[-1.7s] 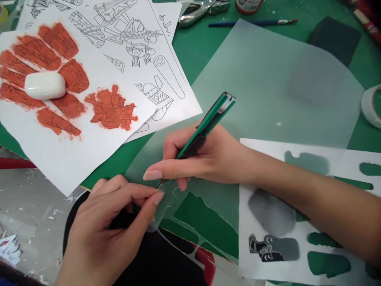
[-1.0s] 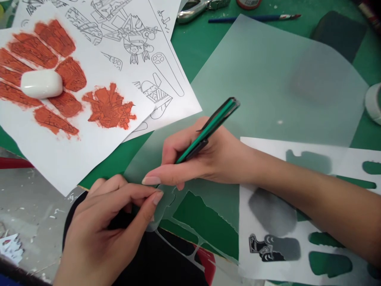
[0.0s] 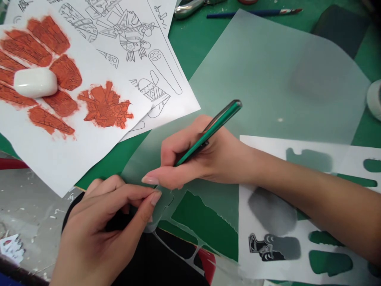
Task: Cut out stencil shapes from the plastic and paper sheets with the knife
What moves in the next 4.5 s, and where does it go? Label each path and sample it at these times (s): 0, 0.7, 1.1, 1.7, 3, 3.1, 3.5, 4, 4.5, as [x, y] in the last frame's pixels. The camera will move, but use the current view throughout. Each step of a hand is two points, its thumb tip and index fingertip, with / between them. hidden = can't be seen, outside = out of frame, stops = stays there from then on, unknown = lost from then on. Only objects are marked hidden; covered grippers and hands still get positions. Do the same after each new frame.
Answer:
green utility knife: [202, 140] [205, 139] [206, 138] [206, 136] [184, 121] [186, 120] [181, 125] [181, 125] [184, 124]
left hand: [147, 194]/[152, 201] [146, 194]/[151, 200] [147, 195]/[150, 204] [149, 191]/[152, 211] [150, 192]/[156, 200] [148, 190]/[156, 196] stops
right hand: [147, 182]/[183, 186] [133, 185]/[189, 177] [140, 182]/[193, 173] [146, 173]/[190, 175] [134, 157]/[181, 168] [122, 160]/[182, 167] [130, 173]/[173, 176] [118, 175]/[174, 175] [123, 172]/[179, 176]

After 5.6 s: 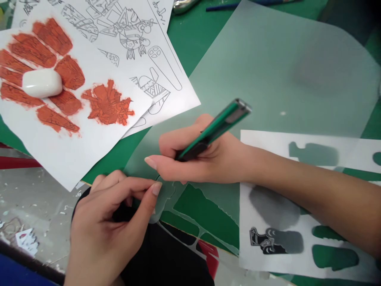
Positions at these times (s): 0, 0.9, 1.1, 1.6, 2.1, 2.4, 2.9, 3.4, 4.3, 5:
green utility knife: [208, 135] [213, 143] [212, 142] [212, 140] [210, 140] [201, 134] [189, 128] [195, 129] [198, 123] [214, 124]
right hand: [149, 160]/[191, 169] [147, 166]/[191, 169] [146, 168]/[193, 169] [147, 167]/[191, 168] [147, 167]/[191, 167] [144, 168]/[189, 170] [133, 176]/[181, 167] [141, 184]/[177, 174] [128, 168]/[173, 166] [150, 142]/[181, 181]

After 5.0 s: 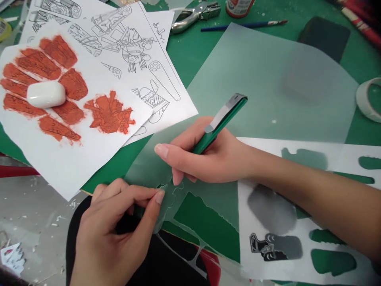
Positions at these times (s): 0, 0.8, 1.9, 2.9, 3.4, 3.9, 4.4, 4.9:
green utility knife: [211, 133] [211, 134] [213, 132] [209, 131] [213, 132] [213, 124] [214, 130] [215, 131]
left hand: [153, 192]/[162, 199] [153, 192]/[161, 199] [153, 193]/[160, 202] [153, 193]/[156, 202] [152, 193]/[155, 202] [151, 196]/[151, 205] [151, 194]/[152, 202] [151, 193]/[153, 202]
right hand: [151, 150]/[181, 188] [151, 154]/[180, 187] [151, 153]/[180, 186] [151, 153]/[178, 181] [152, 157]/[188, 184] [149, 162]/[187, 178] [151, 173]/[188, 185] [153, 173]/[193, 184]

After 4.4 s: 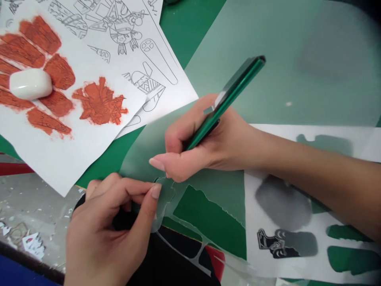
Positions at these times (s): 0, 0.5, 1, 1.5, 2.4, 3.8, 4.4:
green utility knife: [216, 113] [217, 115] [217, 124] [216, 120] [210, 113] [218, 106] [215, 112]
right hand: [143, 165]/[187, 178] [147, 166]/[193, 177] [156, 167]/[197, 174] [150, 162]/[193, 173] [154, 161]/[192, 171] [146, 160]/[189, 172] [156, 166]/[192, 170]

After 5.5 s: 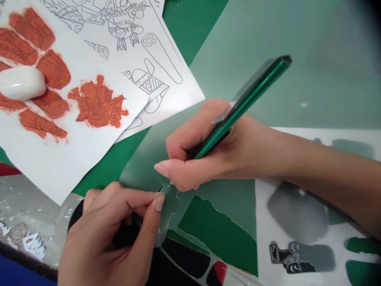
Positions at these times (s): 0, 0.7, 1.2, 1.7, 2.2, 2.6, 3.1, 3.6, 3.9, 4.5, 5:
green utility knife: [230, 119] [222, 109] [219, 104] [206, 84] [254, 93] [255, 91] [277, 182] [257, 182] [227, 143] [207, 124] [239, 121]
left hand: [150, 201]/[154, 207] [148, 199]/[149, 208] [147, 200]/[151, 210] [146, 200]/[151, 210] [150, 198]/[157, 204] [156, 196]/[155, 203] [158, 200]/[152, 216] [150, 202]/[154, 211] [148, 199]/[155, 204] stops
right hand: [156, 172]/[196, 189] [147, 161]/[197, 182] [132, 138]/[187, 174] [143, 130]/[190, 176] [131, 161]/[199, 194] [137, 154]/[215, 187] [149, 172]/[185, 203] [152, 177]/[180, 208] [144, 167]/[222, 192] [136, 164]/[195, 199] [134, 150]/[212, 188]

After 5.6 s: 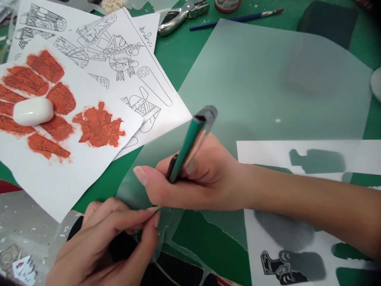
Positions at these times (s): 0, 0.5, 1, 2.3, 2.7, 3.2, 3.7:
green utility knife: [187, 151] [185, 134] [173, 129] [191, 144] [201, 150] [194, 149] [193, 145]
left hand: [144, 221]/[151, 219] [143, 215]/[149, 216] [149, 210]/[157, 212] [148, 210]/[157, 216] [149, 210]/[155, 216] stops
right hand: [131, 178]/[203, 187] [127, 163]/[174, 180] unknown

